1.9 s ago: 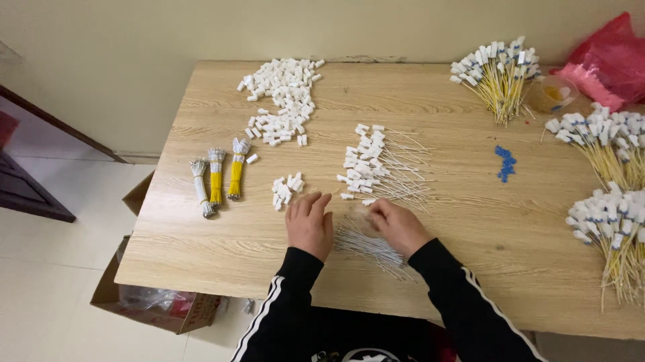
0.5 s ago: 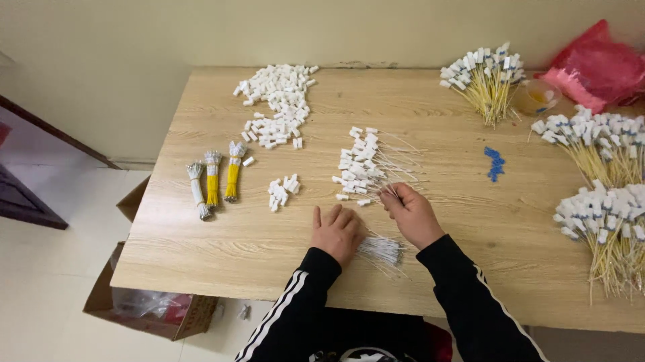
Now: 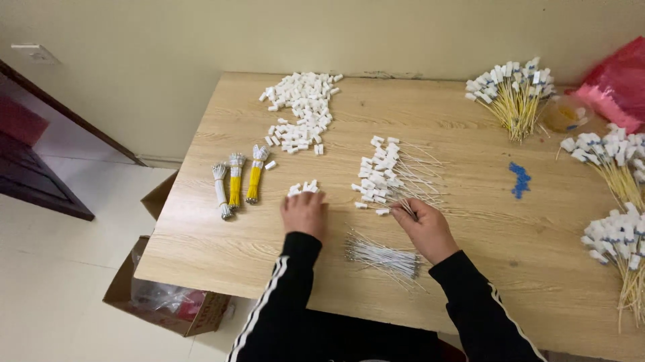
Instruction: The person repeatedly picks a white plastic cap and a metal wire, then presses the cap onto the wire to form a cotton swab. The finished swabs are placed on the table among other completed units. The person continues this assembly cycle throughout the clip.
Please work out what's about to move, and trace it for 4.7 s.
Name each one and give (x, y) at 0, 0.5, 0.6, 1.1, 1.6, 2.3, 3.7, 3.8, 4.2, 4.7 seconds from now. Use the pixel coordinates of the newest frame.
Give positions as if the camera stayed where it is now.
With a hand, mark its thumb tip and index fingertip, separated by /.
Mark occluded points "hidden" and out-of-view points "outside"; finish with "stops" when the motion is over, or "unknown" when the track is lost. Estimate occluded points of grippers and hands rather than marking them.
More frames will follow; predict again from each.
bunch of thin white wires: (405, 206) (396, 207) (393, 208) (392, 207) (399, 206) (396, 210) (382, 187) (385, 184) (388, 180) (398, 201)
white plastic cap: hidden hidden hidden (327, 196) (367, 206) (367, 208) (370, 188) hidden hidden hidden
left hand: (326, 207)/(324, 195) (313, 202)/(313, 194) (315, 204)/(314, 197) (330, 199)/(330, 187) (368, 212)/(366, 198) (369, 214)/(368, 199) (333, 209)/(334, 195) (316, 210)/(316, 205) (343, 196)/(345, 188) (363, 196)/(368, 193)
right hand: (395, 211)/(393, 207) (382, 211)/(381, 207) (379, 210)/(376, 209) (380, 211)/(380, 210) (387, 213)/(390, 211) (386, 211)/(385, 212) (382, 188)/(381, 188) (383, 184)/(381, 184) (388, 187)/(383, 178) (389, 206)/(385, 204)

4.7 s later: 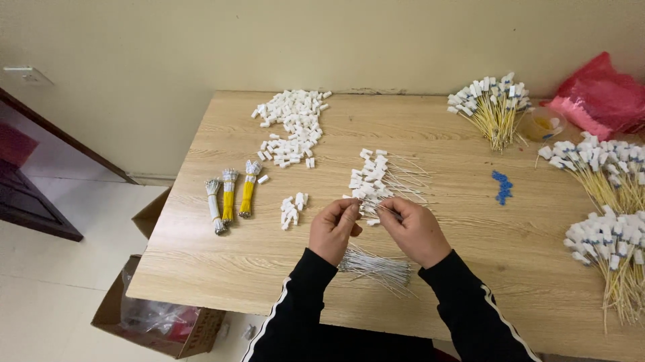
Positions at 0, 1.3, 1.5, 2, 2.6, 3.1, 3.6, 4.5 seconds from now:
bunch of thin white wires: (388, 210) (388, 211) (387, 210) (383, 206) (385, 185) (381, 198) (389, 201) (383, 208)
left hand: (354, 206)/(359, 203) (358, 210)/(363, 207) (357, 208)/(362, 206) (363, 204)/(364, 203) (306, 200)/(300, 193) (360, 199)/(362, 190) (363, 204)/(365, 201) (366, 204)/(366, 197)
right hand: (379, 215)/(375, 213) (379, 217)/(380, 213) (379, 211)/(375, 214) (378, 210)/(379, 213) (386, 195)/(379, 189) (377, 204)/(375, 200) (381, 202)/(379, 200) (373, 214)/(372, 212)

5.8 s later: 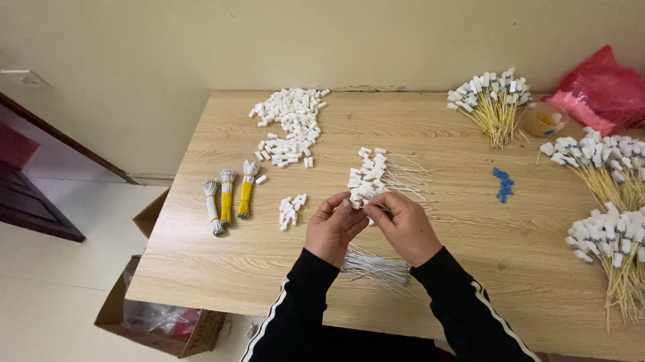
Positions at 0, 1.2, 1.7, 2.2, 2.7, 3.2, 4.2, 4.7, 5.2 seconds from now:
bunch of thin white wires: (381, 208) (380, 189) (384, 180) (378, 222) (373, 232) (375, 231) (373, 221) (384, 192) (379, 177)
white plastic cap: (357, 204) (369, 191) hidden hidden hidden hidden hidden hidden hidden
white plastic cap: hidden hidden (330, 193) (359, 222) (357, 222) (345, 223) (358, 217) hidden hidden
left hand: (346, 201)/(348, 195) (311, 204)/(302, 200) (334, 197)/(332, 185) (350, 221)/(355, 213) (348, 223)/(354, 218) (332, 219)/(339, 214) (349, 212)/(351, 217) (305, 203)/(297, 196) (303, 195)/(305, 192)
right hand: (366, 209)/(368, 209) (379, 193)/(378, 190) (387, 188)/(381, 175) (378, 228)/(372, 222) (366, 234)/(363, 229) (366, 237)/(365, 232) (367, 223)/(367, 228) (386, 194)/(384, 191) (383, 186)/(375, 177)

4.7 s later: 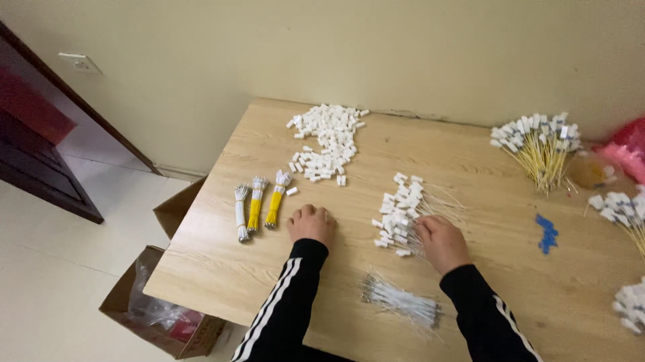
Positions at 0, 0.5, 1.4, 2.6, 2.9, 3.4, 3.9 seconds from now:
bunch of thin white wires: (417, 223) (421, 210) (419, 257) (418, 243) (418, 239) (421, 251) (414, 247)
white plastic cap: hidden hidden (403, 260) (391, 238) (388, 232) (385, 236) (391, 236)
left hand: (331, 222)/(323, 213) (331, 213)/(332, 211) (396, 262)/(398, 255) (381, 221)/(394, 222) (378, 223)/(383, 227) (375, 230)/(380, 231) (383, 228)/(384, 232)
right hand: (419, 225)/(417, 222) (425, 219)/(416, 208) (415, 261)/(413, 262) (413, 238)/(411, 246) (414, 245)/(412, 246) (414, 255)/(414, 257) (402, 247)/(406, 248)

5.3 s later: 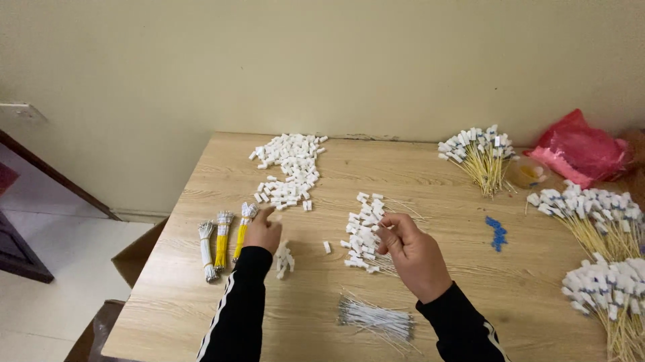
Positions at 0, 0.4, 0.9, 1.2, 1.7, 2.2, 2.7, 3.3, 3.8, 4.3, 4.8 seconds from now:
bunch of thin white wires: (383, 227) (384, 245) (388, 264) (388, 265) (382, 259) hidden hidden hidden hidden hidden hidden
white plastic cap: hidden (351, 242) (362, 256) (371, 258) (373, 254) hidden hidden hidden hidden hidden hidden
white plastic cap: (326, 246) (326, 246) (326, 246) (326, 246) (326, 246) (326, 246) (326, 246) (326, 246) (326, 246) (341, 250) (362, 254)
bunch of thin white wires: hidden hidden hidden hidden hidden hidden hidden (355, 299) (371, 267) (384, 250) (386, 254)
left hand: (281, 226)/(276, 210) (357, 242)/(352, 229) (367, 256)/(357, 243) (376, 255)/(368, 243) (371, 251)/(363, 242) (329, 261)/(317, 242) (331, 278)/(330, 268) (334, 290)/(333, 279) (333, 263)/(324, 251) (323, 248)/(319, 242) (359, 254)/(360, 247)
right hand: (381, 233)/(379, 227) (388, 255)/(382, 247) (397, 267)/(394, 266) (393, 267)/(391, 271) (387, 259)/(385, 263) (370, 242)/(372, 237) (360, 313)/(364, 306) (360, 304)/(367, 302) (377, 276)/(369, 267) (382, 256)/(378, 258) (389, 260)/(383, 256)

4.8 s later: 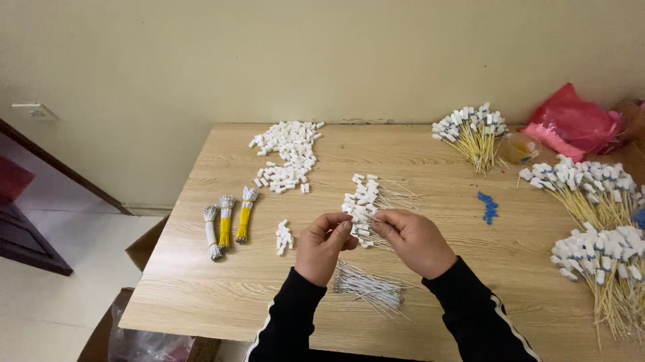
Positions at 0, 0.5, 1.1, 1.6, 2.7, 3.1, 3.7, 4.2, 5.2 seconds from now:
bunch of thin white wires: (372, 220) (373, 221) (385, 218) (385, 220) (375, 224) (373, 223) (368, 234) (373, 214) (382, 214)
left hand: (349, 224)/(350, 218) (357, 223)/(361, 223) (356, 224)/(360, 212) (347, 221)/(347, 213) (346, 223)/(351, 221) (343, 222)/(347, 222) (351, 222)/(354, 225) (293, 217)/(282, 213) (301, 220)/(297, 211)

